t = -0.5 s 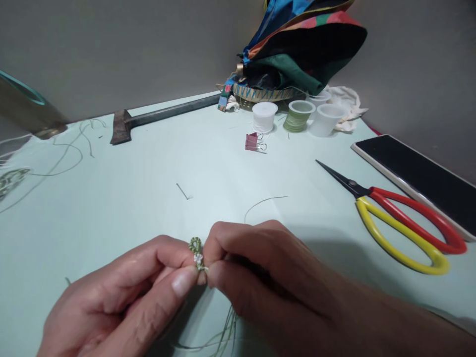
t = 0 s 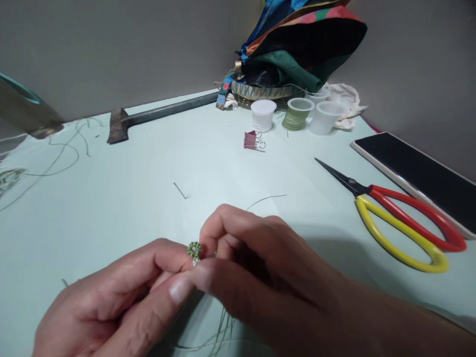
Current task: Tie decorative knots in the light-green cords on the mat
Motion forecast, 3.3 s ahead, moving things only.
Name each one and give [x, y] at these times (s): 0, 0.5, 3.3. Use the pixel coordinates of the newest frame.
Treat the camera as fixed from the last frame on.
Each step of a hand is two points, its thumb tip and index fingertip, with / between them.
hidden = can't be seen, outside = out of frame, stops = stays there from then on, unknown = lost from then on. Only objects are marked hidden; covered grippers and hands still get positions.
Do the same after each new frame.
light-green knotted cords: [198, 253] [200, 245] [174, 216]

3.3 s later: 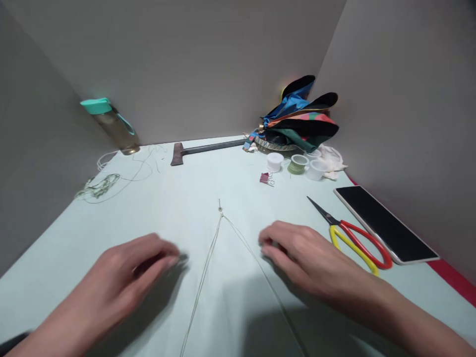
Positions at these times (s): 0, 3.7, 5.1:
left hand: [187, 248]/[186, 258] [214, 233]/[210, 242] unknown
right hand: [258, 236]/[259, 250] [225, 237]/[225, 249] unknown

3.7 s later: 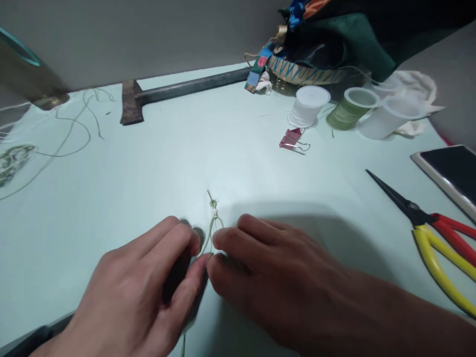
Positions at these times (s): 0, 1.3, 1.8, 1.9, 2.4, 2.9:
light-green knotted cords: [215, 217] hidden [206, 274] [207, 269] [207, 250] [209, 234]

